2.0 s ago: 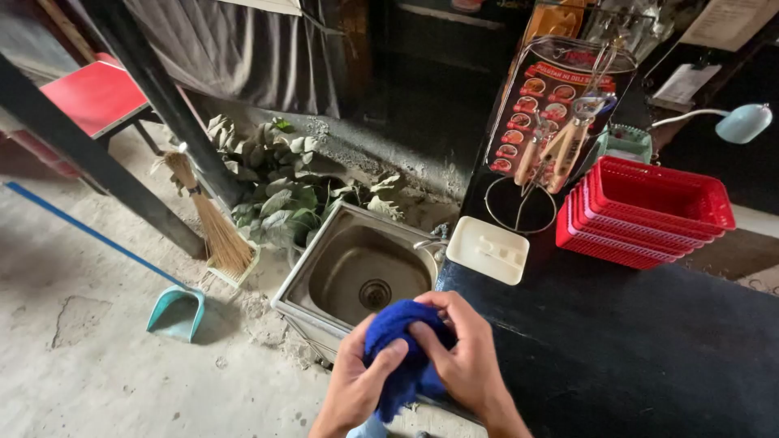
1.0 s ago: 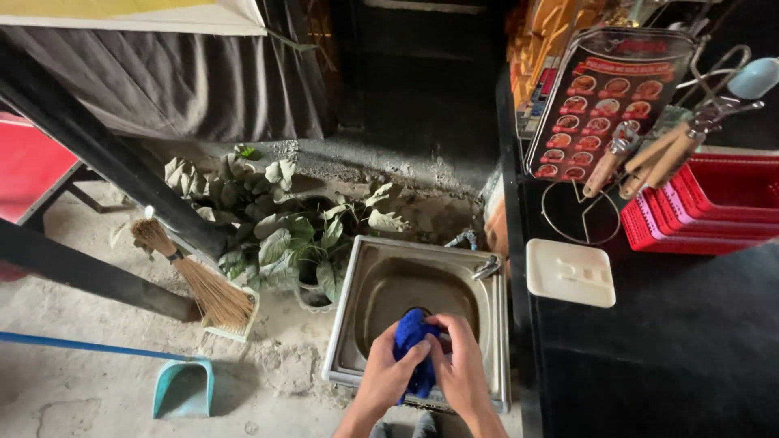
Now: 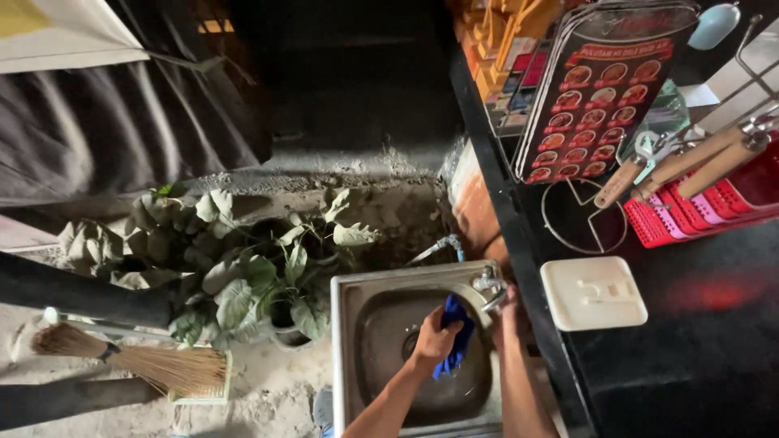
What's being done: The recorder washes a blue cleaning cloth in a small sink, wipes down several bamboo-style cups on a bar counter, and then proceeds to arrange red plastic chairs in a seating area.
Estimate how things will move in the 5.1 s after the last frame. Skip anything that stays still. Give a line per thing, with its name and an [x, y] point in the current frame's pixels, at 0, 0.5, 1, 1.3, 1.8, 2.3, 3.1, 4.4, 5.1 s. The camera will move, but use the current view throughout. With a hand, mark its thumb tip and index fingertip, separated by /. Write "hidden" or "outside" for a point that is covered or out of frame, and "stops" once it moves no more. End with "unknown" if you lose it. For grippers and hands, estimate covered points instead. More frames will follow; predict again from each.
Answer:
blue cleaning cloth: [454, 333] [451, 324] [452, 313] [442, 330] [445, 341] [433, 323] [433, 331] [455, 350] [429, 348]
metal faucet handle: [487, 281] [477, 279] [483, 258] [487, 303] stops
left hand: [461, 325]/[460, 309] [456, 320]/[459, 311] [455, 309]/[455, 307] [449, 321]/[453, 310] [432, 309]/[438, 324] [438, 311]/[440, 319] [426, 313]/[436, 315] [459, 323]/[461, 329] [426, 347]/[420, 340]
right hand: [509, 286]/[503, 282] [478, 269]/[470, 272] [487, 269]/[476, 264] [467, 326]/[454, 316] [436, 332]/[444, 328] [445, 321]/[452, 317] [440, 336]/[441, 312] [463, 308]/[453, 316] [446, 335]/[447, 321]

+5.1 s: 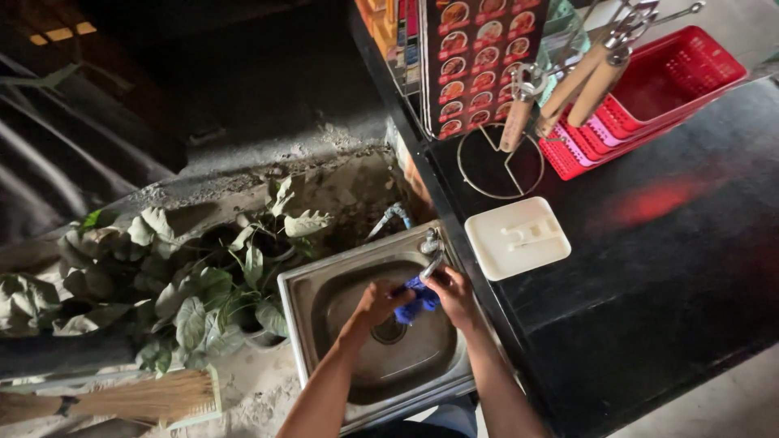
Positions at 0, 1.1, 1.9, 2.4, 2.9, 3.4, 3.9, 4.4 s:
blue cleaning cloth: [415, 299] [400, 283] [403, 292] [396, 291] [407, 287] [402, 287] [402, 282] [403, 277]
left hand: [412, 299]/[406, 295] [395, 261]/[394, 257] [395, 272]/[409, 278] [390, 265]/[403, 264] [417, 286]/[419, 269] [412, 276]/[412, 270] [408, 274]/[405, 271] [394, 252]/[419, 267]
right hand: [428, 282]/[426, 269] [406, 291]/[411, 289] [405, 269]/[407, 267] [379, 307]/[396, 253] [400, 300]/[407, 284] [398, 290]/[413, 252] [414, 268]/[413, 277] [397, 288]/[412, 259]

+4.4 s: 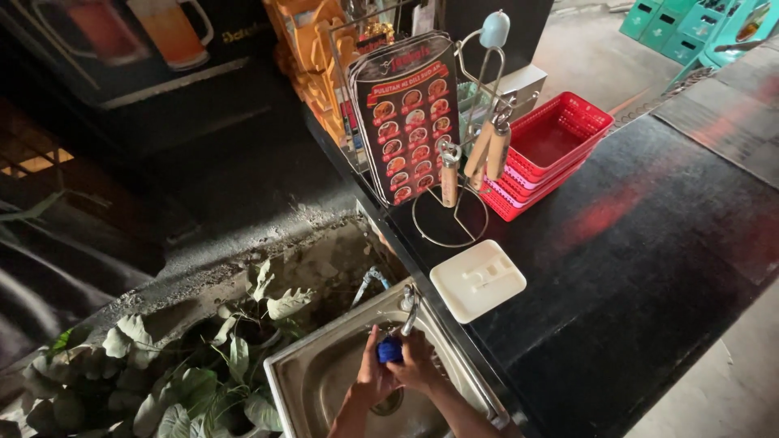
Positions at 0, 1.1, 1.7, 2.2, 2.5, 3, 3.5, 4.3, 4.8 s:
blue cleaning cloth: [389, 352] hidden [392, 349] [412, 399] [407, 357] [411, 365] [385, 349] [362, 365] [381, 334]
metal faucet handle: [409, 298] [409, 298] [409, 298] [402, 312] [411, 311] [409, 304] [379, 299] stops
left hand: [375, 328]/[403, 337] [401, 356]/[389, 365] [402, 345]/[399, 341] [424, 362]/[419, 355] [415, 357]/[413, 345] [419, 360]/[417, 354] [394, 350]/[388, 342] [346, 351]/[370, 347] [365, 316]/[373, 313]
right hand: [386, 365]/[394, 330] [398, 370]/[400, 367] [423, 320]/[423, 315] [418, 318]/[417, 303] [421, 304]/[421, 303] [427, 299]/[422, 296] [418, 351]/[421, 335] [360, 363]/[362, 345] [393, 344]/[380, 311]

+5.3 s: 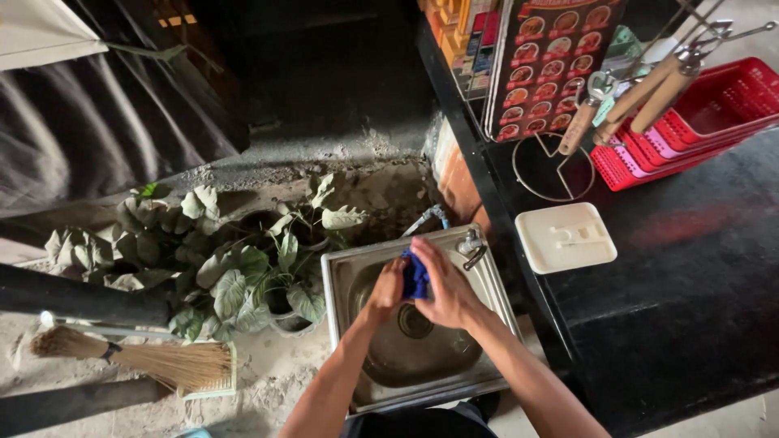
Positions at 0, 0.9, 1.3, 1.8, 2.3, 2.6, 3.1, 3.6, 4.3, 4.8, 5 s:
blue cleaning cloth: [415, 277] [418, 297] [400, 269] [411, 282] [407, 284] [404, 286] [399, 288] [346, 275] [437, 310] outside outside
left hand: [403, 256]/[418, 257] [419, 268]/[404, 277] [393, 264]/[393, 271] [409, 263]/[412, 293] [408, 260]/[394, 282] [412, 268]/[398, 277] [398, 291]/[403, 251] [365, 272]/[369, 253] [426, 280]/[445, 286] outside outside
right hand: [422, 289]/[421, 239] [417, 286]/[419, 287] [410, 288]/[402, 255] [425, 269]/[417, 258] [403, 279]/[410, 284] [404, 287]/[409, 291] [401, 300]/[410, 240] [373, 322]/[392, 267] [421, 345]/[446, 306] outside outside

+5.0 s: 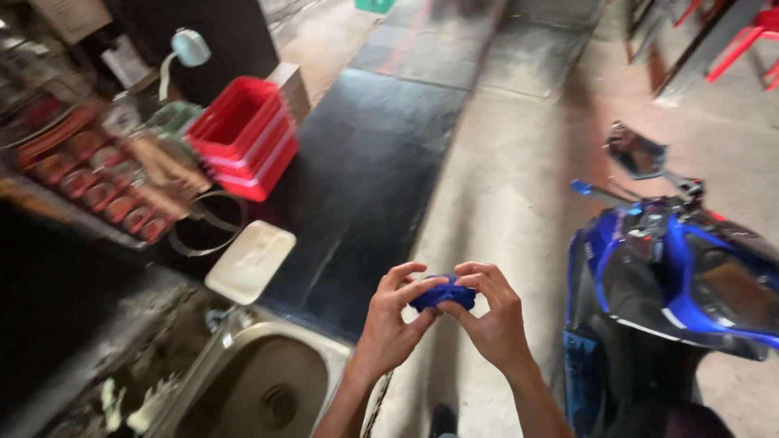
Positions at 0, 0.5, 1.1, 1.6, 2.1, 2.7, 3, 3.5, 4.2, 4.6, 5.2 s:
blue cleaning cloth: [443, 294] [534, 269] [537, 143] [552, 26] [563, 32] outside outside outside [499, 3] outside outside
left hand: [438, 312]/[441, 281] [539, 240]/[535, 218] [564, 131]/[560, 114] outside [534, 40]/[544, 42] outside outside [480, 19]/[464, 25] outside outside outside
right hand: [441, 303]/[455, 287] [546, 251]/[550, 249] [541, 148]/[570, 119] outside/[615, 4] outside outside outside outside outside outside outside

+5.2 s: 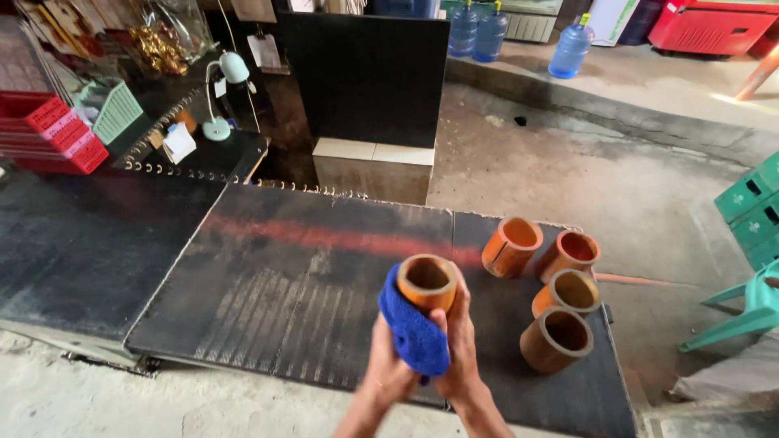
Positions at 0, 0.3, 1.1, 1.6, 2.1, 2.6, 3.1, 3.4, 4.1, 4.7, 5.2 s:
blue cleaning cloth: [413, 331] [404, 334] [395, 295] [378, 290] [376, 291] [353, 296] [359, 305] [362, 335] [150, 391] outside outside
yellow-orange bamboo cup: [427, 290] [433, 317] [410, 278] [407, 296] [408, 295] [417, 305] [397, 300] [389, 305] [187, 365] outside outside
left hand: [433, 315]/[414, 276] [421, 331]/[423, 287] [412, 305]/[408, 260] [382, 299]/[389, 287] [382, 290]/[390, 258] [345, 284]/[375, 272] [368, 297]/[382, 276] [371, 340]/[357, 301] [162, 389]/[181, 365] outside outside
right hand: [437, 304]/[449, 264] [449, 320]/[439, 262] [402, 346]/[408, 264] [424, 333]/[419, 262] [402, 353]/[432, 248] [395, 337]/[429, 283] [379, 327]/[407, 280] [403, 331]/[395, 292] [163, 408]/[205, 332] outside outside

